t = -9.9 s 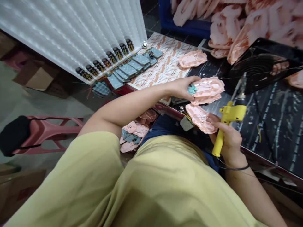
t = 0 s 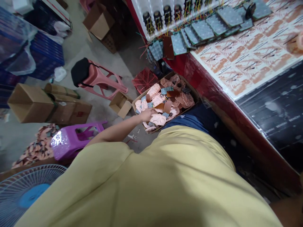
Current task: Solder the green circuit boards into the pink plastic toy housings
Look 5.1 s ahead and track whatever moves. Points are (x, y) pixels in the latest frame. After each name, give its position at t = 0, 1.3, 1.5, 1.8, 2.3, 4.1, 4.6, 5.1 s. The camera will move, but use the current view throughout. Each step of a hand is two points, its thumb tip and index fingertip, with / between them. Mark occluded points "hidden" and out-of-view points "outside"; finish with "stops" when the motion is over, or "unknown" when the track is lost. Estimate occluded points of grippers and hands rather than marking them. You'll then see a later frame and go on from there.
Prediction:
pink plastic housing: (297, 42) (297, 42) (297, 42) (297, 42) outside hidden hidden hidden
bunch of pink plastic housings: hidden hidden hidden outside outside (271, 31) outside (281, 33)
left hand: (153, 115)/(158, 113) (192, 99)/(194, 94) (191, 103)/(193, 98) (187, 108)/(188, 107) outside outside outside unknown

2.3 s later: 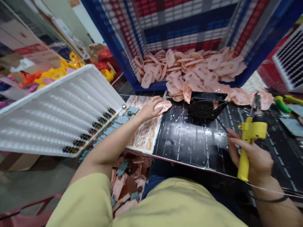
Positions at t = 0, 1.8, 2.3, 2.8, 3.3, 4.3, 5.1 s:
yellow soldering gun: (251, 132) (256, 126) (263, 126) (264, 127) (257, 128) (209, 141) (188, 125)
bunch of pink plastic housings: (182, 88) (150, 112) (151, 104) (150, 115) stops
pink plastic housing: hidden hidden hidden (162, 85) (148, 103) stops
pink plastic housing: hidden hidden hidden hidden (182, 147) (182, 151) (174, 134)
left hand: (163, 106)/(164, 100) (167, 104)/(167, 99) (183, 105)/(186, 103) (167, 81)/(163, 80) (173, 159)/(185, 150) (180, 143)/(180, 139) (159, 141)/(162, 136)
right hand: (228, 141)/(229, 138) (231, 137)/(235, 131) (239, 136)/(241, 131) (240, 137)/(243, 133) (231, 139)/(236, 135) (196, 162)/(192, 153) (189, 138)/(183, 136)

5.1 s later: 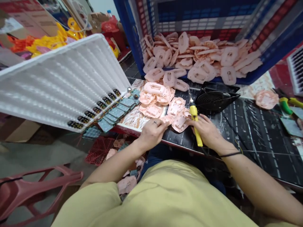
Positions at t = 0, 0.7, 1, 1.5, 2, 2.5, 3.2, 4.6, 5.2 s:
yellow soldering gun: (194, 113) (212, 133) (212, 133) (218, 126) (218, 126) (213, 124) (230, 136) (231, 145) (229, 146)
pink plastic housing: (182, 120) (196, 135) (194, 138) (186, 139) stops
pink plastic housing: (176, 107) (179, 104) (181, 120) (186, 119) stops
green circuit board with wires: hidden hidden hidden (131, 102) (132, 82) (187, 127) (199, 140) (199, 145) (197, 141)
left hand: (166, 126)/(169, 122) (182, 120)/(183, 111) (187, 138)/(190, 128) (129, 98)/(133, 94) (122, 75)/(122, 79) (176, 112)/(172, 115) (169, 120)/(175, 122) (189, 127)/(182, 126) (192, 124)/(184, 119)
right hand: (193, 127)/(188, 124) (205, 148)/(201, 143) (203, 147)/(200, 143) (205, 138)/(205, 132) (205, 136)/(205, 132) (188, 146)/(197, 136) (200, 152)/(207, 150) (197, 156)/(207, 155) (193, 163)/(208, 154)

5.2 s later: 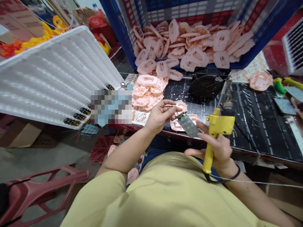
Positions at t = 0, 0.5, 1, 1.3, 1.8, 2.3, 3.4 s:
yellow soldering gun: (219, 125) (208, 117) (215, 119) (214, 124) (224, 140) (215, 141) (226, 140)
pink plastic housing: (179, 125) (190, 123) (192, 123) stops
green circuit board with wires: (188, 125) (175, 125) hidden hidden hidden hidden hidden
left hand: (182, 108)/(175, 106) (189, 109)/(181, 109) (184, 119)/(185, 121) (183, 120)/(182, 122) (184, 121)/(182, 123) stops
right hand: (187, 147)/(198, 134) (198, 133)/(196, 127) (202, 134)/(201, 130) (202, 141)/(202, 133) (224, 152)/(237, 139) (217, 153)/(221, 148) (231, 150)/(237, 143)

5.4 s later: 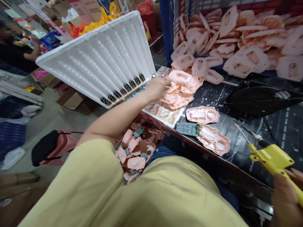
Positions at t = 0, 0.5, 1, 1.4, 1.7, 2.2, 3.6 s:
yellow soldering gun: hidden hidden (261, 117) (240, 125) (238, 132) (248, 136) outside
green circuit board with wires: hidden (152, 89) (184, 90) (208, 143) (207, 144) (210, 144) (229, 140)
left hand: (168, 88)/(170, 87) (155, 80)/(155, 79) (178, 79)/(177, 84) (207, 115)/(203, 111) (211, 128)/(208, 127) (213, 123)/(210, 125) (254, 139)/(249, 138)

